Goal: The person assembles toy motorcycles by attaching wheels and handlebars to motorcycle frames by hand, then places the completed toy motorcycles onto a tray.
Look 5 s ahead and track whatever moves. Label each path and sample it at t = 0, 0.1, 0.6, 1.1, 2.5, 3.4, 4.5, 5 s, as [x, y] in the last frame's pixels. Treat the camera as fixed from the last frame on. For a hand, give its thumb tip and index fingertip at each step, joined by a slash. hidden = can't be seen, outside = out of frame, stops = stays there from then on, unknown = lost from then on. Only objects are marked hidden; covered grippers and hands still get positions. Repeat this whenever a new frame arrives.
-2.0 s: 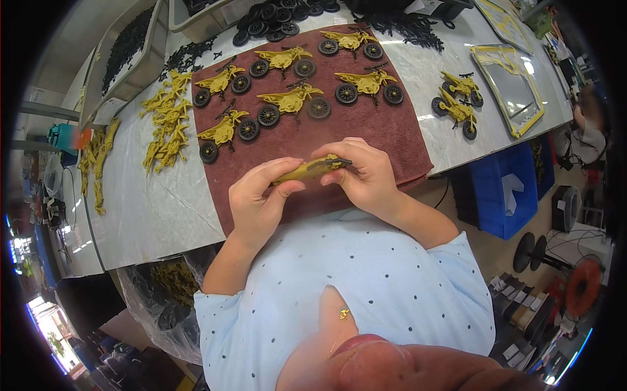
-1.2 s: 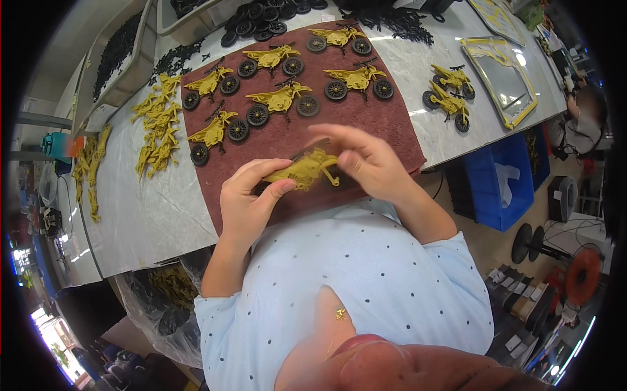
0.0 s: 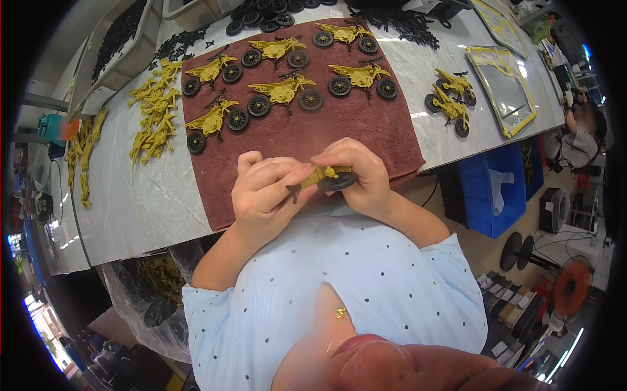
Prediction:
yellow toy motorcycle: [315, 178] [316, 177] [324, 169] [330, 150] [441, 100] [449, 104] stops
yellow motorcycle frame half: hidden hidden hidden hidden [167, 115] [216, 114] [220, 120] [216, 122]
left hand: [311, 192]/[311, 173] [311, 191]/[309, 172] [314, 185]/[311, 163] [312, 184]/[314, 164] [179, 132]/[162, 104] [208, 126]/[206, 106] [216, 135]/[216, 116] [217, 138]/[216, 115]
right hand: [330, 174]/[319, 159] [332, 173]/[318, 159] [340, 171]/[331, 139] [344, 176]/[357, 171] [437, 104]/[446, 95] [231, 115]/[223, 95] [234, 121]/[222, 109] [237, 138]/[216, 112]

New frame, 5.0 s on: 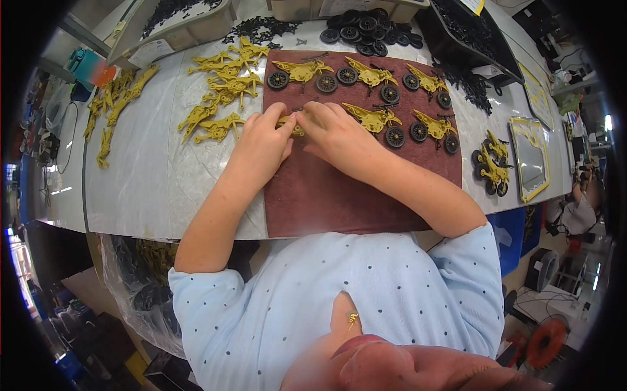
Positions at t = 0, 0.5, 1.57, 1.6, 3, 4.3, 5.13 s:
yellow toy motorcycle: [296, 126] [293, 117] [364, 150] [366, 155] [407, 180] [493, 170] [503, 171]
yellow motorcycle frame half: hidden hidden hidden hidden hidden [235, 70] [380, 117]
left hand: [289, 140]/[296, 118] [287, 128]/[291, 107] [360, 170]/[364, 134] [363, 169]/[360, 129] [379, 202]/[369, 145] [237, 87]/[234, 67] [367, 130]/[380, 105]
right hand: [312, 148]/[301, 115] [308, 118]/[302, 109] [386, 158]/[381, 136] [384, 164]/[383, 139] [432, 175]/[423, 169] [503, 173]/[519, 175] [398, 117]/[401, 106]

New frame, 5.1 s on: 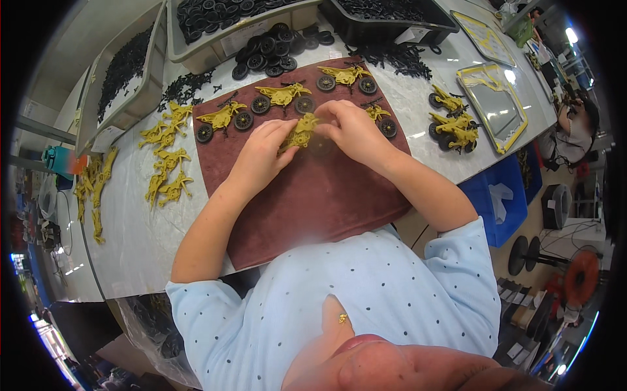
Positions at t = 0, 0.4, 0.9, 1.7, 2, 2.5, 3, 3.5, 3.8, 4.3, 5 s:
yellow toy motorcycle: [299, 139] [295, 139] [294, 140] [297, 145] [296, 149] [295, 148] [303, 148] [304, 148] [305, 159] [314, 154] [311, 156]
yellow motorcycle frame half: [301, 132] [298, 134] [298, 136] [299, 144] [300, 148] [301, 147] hidden hidden hidden hidden hidden
left hand: [293, 149]/[295, 122] [287, 151]/[291, 128] [291, 155]/[294, 132] [291, 155]/[297, 131] [293, 160]/[297, 138] [291, 157]/[295, 141] [304, 163]/[305, 145] [304, 164]/[306, 147] [308, 175]/[310, 153] [301, 174]/[305, 156] [301, 171]/[305, 155]
right hand: [319, 125]/[320, 113] [316, 127]/[317, 120] [312, 143]/[301, 125] [312, 147]/[306, 135] [309, 150]/[307, 142] [311, 147]/[311, 143] [316, 161]/[321, 153] [321, 161]/[326, 158] [339, 161]/[344, 152] [324, 179]/[330, 175] [319, 181]/[326, 178]

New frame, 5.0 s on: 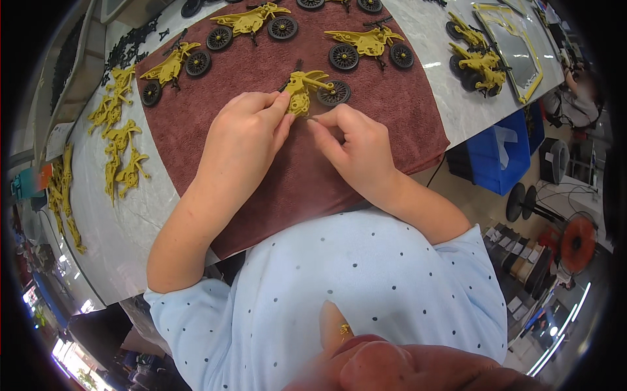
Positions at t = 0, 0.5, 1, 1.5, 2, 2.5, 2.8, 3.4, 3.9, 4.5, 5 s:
yellow toy motorcycle: [299, 96] [301, 93] [301, 94] [302, 96] [303, 95] [303, 94] [299, 96] [288, 99] [297, 97] [306, 78] [321, 103]
left hand: [285, 117]/[289, 95] [289, 117]/[289, 95] [287, 116]/[291, 92] [288, 120]/[294, 95] [291, 126]/[291, 94] [294, 122]/[299, 97] [297, 129]/[298, 100] [284, 114]/[286, 87] [293, 109]/[292, 84] [289, 111]/[293, 83] [314, 125]/[295, 69]
right hand: [312, 129]/[322, 124] [314, 126]/[323, 122] [315, 125]/[328, 123] [313, 128]/[325, 126] [315, 128]/[327, 129] [320, 83]/[333, 70] [313, 84]/[327, 77] [307, 106]/[294, 88] [315, 89]/[306, 86] [332, 122]/[335, 42] [352, 110]/[346, 76]

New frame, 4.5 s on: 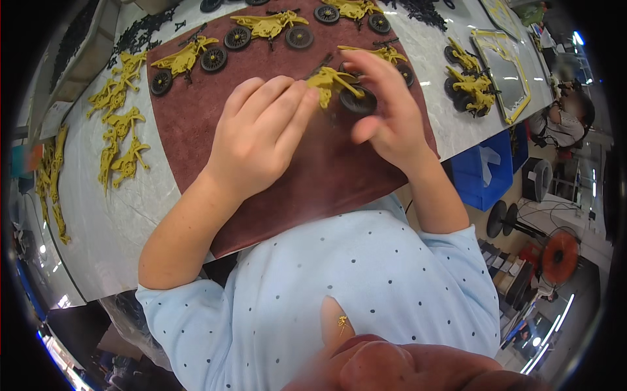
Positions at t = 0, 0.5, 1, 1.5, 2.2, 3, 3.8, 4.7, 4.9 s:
yellow toy motorcycle: [321, 88] [328, 111] [328, 123] [337, 128] [333, 137] [476, 91] [450, 104] [461, 116] [461, 116]
yellow motorcycle frame half: hidden hidden hidden hidden hidden [124, 122] [294, 47] [383, 54] [375, 59]
left hand: [300, 117]/[309, 90] [328, 131]/[314, 78] [323, 143]/[327, 113] [323, 130]/[323, 113] [328, 155]/[325, 123] [123, 135]/[124, 108] [287, 59]/[304, 22] [369, 72]/[377, 49] [363, 73]/[371, 52]
right hand: [343, 130]/[351, 58] [358, 121]/[356, 90] [349, 131]/[344, 105] [383, 138]/[363, 100] [359, 140]/[345, 133] [499, 88]/[493, 83] [477, 102]/[486, 103] [389, 59]/[393, 46] [381, 65]/[387, 49]

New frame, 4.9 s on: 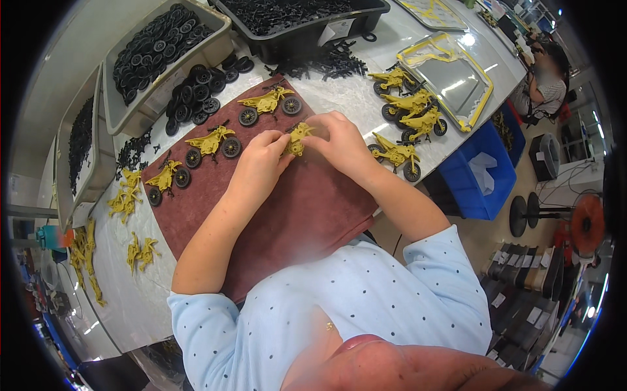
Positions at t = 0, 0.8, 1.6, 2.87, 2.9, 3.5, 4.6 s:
yellow toy motorcycle: [297, 143] [294, 146] [297, 150] [309, 154] [309, 153] [331, 177] [415, 147]
left hand: [290, 155]/[290, 136] [292, 159]/[291, 136] [290, 158]/[291, 142] [300, 155]/[293, 137] [300, 154]/[292, 136] [313, 183]/[322, 170] [389, 176]/[409, 121]
right hand: [305, 141]/[310, 122] [315, 161]/[301, 142] [307, 145]/[303, 142] [324, 148]/[316, 144] [324, 145]/[315, 145] [325, 148]/[317, 161] [413, 158]/[428, 124]

